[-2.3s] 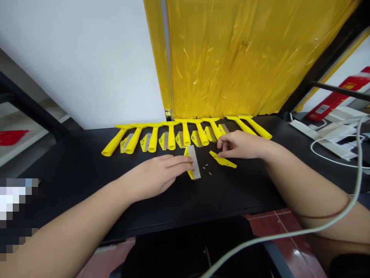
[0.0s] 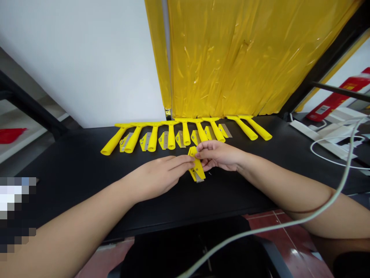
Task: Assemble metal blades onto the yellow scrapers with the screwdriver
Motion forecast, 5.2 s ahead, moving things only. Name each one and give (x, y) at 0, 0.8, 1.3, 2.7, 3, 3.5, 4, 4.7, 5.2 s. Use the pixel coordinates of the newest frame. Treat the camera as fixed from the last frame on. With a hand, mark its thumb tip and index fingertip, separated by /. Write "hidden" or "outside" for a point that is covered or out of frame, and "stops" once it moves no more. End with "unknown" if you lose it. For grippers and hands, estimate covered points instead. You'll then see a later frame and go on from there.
yellow scraper handle: (190, 164) (180, 165) (179, 166) (184, 171) (182, 169) (182, 168) (182, 167) (183, 166) (178, 160)
metal blade: (200, 176) (200, 166) (200, 167) (201, 160) (200, 165) (200, 165) (200, 165) (201, 163) (202, 160)
left hand: (178, 173)/(194, 167) (178, 173)/(196, 171) (180, 174)/(195, 173) (181, 176)/(197, 175) (181, 176)/(195, 174) (179, 174)/(194, 174) (180, 174)/(195, 173) (182, 174)/(193, 171) (176, 166)/(193, 158)
right hand: (193, 157)/(197, 153) (195, 153)/(197, 155) (194, 154)/(197, 154) (196, 150)/(200, 149) (193, 154)/(199, 153) (193, 153)/(198, 153) (193, 153)/(197, 153) (192, 160)/(195, 161) (193, 159)/(197, 158)

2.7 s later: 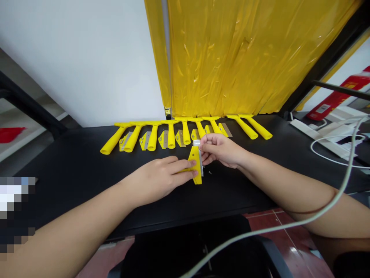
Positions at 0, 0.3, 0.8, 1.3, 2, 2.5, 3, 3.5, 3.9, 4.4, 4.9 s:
yellow scraper handle: (184, 170) (182, 168) (182, 167) (182, 166) (183, 166) (178, 159) (180, 157) (177, 159) (177, 156) (175, 160) (178, 164)
yellow clamp plate: (195, 165) (194, 164) (194, 163) (194, 162) (195, 161) (196, 158) (195, 157) (195, 157) (192, 155) (193, 158) (196, 163)
small metal nut: hidden hidden hidden hidden hidden hidden hidden hidden hidden (201, 145) (193, 145)
left hand: (181, 176)/(197, 175) (181, 175)/(195, 174) (179, 173)/(194, 173) (180, 173)/(195, 172) (182, 173)/(193, 170) (176, 165)/(193, 158) (181, 165)/(191, 158) (171, 164)/(193, 158) (170, 162)/(189, 157) (169, 166)/(190, 160) (169, 170)/(193, 165)
right hand: (196, 149)/(200, 148) (193, 153)/(199, 152) (193, 152)/(198, 152) (193, 152)/(197, 152) (192, 159)/(195, 161) (193, 158)/(197, 157) (194, 154)/(200, 155) (193, 154)/(197, 155) (207, 167)/(203, 168) (201, 148)/(204, 148) (196, 156)/(203, 144)

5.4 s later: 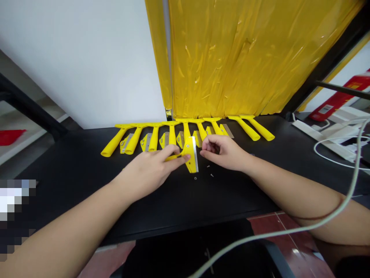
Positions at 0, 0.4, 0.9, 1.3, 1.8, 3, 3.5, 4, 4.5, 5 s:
yellow scraper handle: (173, 157) (172, 153) (175, 157) (176, 158) (177, 157) (176, 158) (176, 156) (176, 157) (180, 157) (179, 162)
metal blade: (195, 154) (191, 151) (195, 147) (198, 149) (198, 148) (198, 150) (195, 142) (195, 143) (200, 151) (202, 153)
yellow clamp plate: (190, 155) (186, 152) (190, 154) (193, 154) (193, 153) (193, 153) (190, 148) (191, 152) (195, 154) (197, 156)
small metal nut: (195, 178) (194, 171) (193, 162) hidden hidden hidden hidden hidden hidden hidden
left hand: (171, 163)/(187, 157) (171, 160)/(184, 153) (175, 164)/(188, 155) (175, 165)/(190, 156) (177, 164)/(190, 155) (177, 164)/(191, 155) (177, 164)/(190, 154) (177, 164)/(191, 153) (178, 165)/(194, 156) (173, 169)/(196, 164)
right hand: (200, 155)/(204, 152) (198, 181)/(195, 184) (196, 164)/(195, 164) (192, 165)/(204, 155) (192, 162)/(202, 154) (192, 166)/(200, 154) (191, 165)/(197, 164) (191, 161)/(198, 159) (193, 159)/(195, 151) (195, 161)/(199, 152)

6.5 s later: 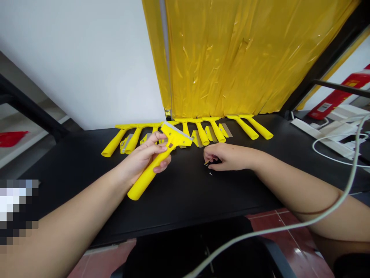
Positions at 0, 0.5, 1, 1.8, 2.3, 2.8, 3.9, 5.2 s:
yellow scraper handle: (153, 168) (160, 173) (166, 179) (160, 174) (154, 166) (156, 168) (157, 169) (166, 158)
metal blade: (179, 131) (185, 136) (190, 139) (183, 134) (171, 126) (173, 126) (173, 126) (184, 138)
small screwdriver: (213, 161) (220, 142) (209, 149) (205, 141) (201, 139) stops
small metal screw: (206, 164) (199, 151) (193, 149) (183, 145) (176, 137) (178, 137) (177, 136) hidden
left hand: (168, 150)/(164, 139) (176, 153)/(171, 143) (185, 159)/(178, 152) (177, 152)/(169, 143) (171, 145)/(160, 137) (173, 146)/(161, 139) (173, 147)/(161, 141) unknown
right hand: (211, 168)/(212, 165) (202, 155)/(219, 148) (196, 152)/(213, 151) (200, 147)/(207, 142) (205, 144)/(208, 141) (204, 140)/(207, 141) (199, 145)/(203, 141) (202, 142)/(206, 143)

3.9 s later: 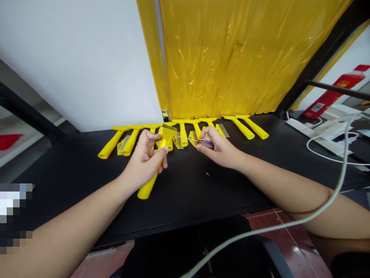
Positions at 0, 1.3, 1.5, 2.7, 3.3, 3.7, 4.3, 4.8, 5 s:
yellow scraper handle: (154, 170) (163, 159) (164, 157) (163, 162) (166, 165) (169, 165) (164, 159) (163, 182) (164, 185)
metal blade: (170, 127) (181, 139) (183, 140) (184, 158) (194, 161) (196, 161) (186, 141) (189, 141) (190, 142)
yellow clamp plate: hidden hidden (177, 144) (178, 160) (188, 161) (189, 162) (181, 145) hidden hidden
small screwdriver: (197, 141) (196, 140) (197, 141) (199, 148) (209, 165) (207, 171) (206, 156) (203, 141) (199, 149)
right hand: (196, 146)/(200, 141) (199, 143)/(203, 144) (201, 140)/(205, 149) (207, 148)/(216, 157) (213, 176)/(207, 173) (211, 175)/(211, 177) (203, 169)/(206, 164) (195, 152)/(197, 150) (192, 155)/(193, 153)

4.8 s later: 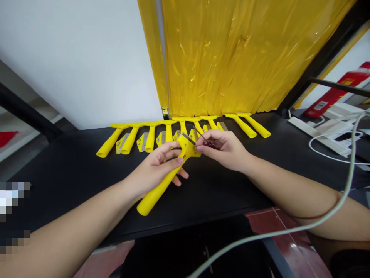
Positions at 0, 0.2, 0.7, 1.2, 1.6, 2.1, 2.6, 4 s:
yellow scraper handle: (164, 181) (164, 184) (167, 183) (155, 170) (157, 173) (158, 165) (157, 165) (157, 153)
metal blade: (190, 139) (191, 141) (191, 143) (174, 128) (177, 130) (174, 131) (172, 130) (169, 115)
small screwdriver: (205, 140) (200, 148) (203, 147) (199, 141) (197, 142) (197, 141) (198, 140) (195, 122)
left hand: (186, 160)/(182, 147) (190, 163)/(187, 152) (192, 165)/(189, 156) (172, 145)/(163, 137) (176, 148)/(167, 140) (173, 150)/(168, 142) (171, 149)/(166, 140) (172, 132)/(168, 125)
right hand: (197, 151)/(198, 148) (193, 154)/(194, 152) (190, 156)/(199, 150) (203, 145)/(201, 144) (200, 146)/(198, 146) (200, 139)/(201, 138) (199, 145)/(200, 143) (199, 125)/(203, 127)

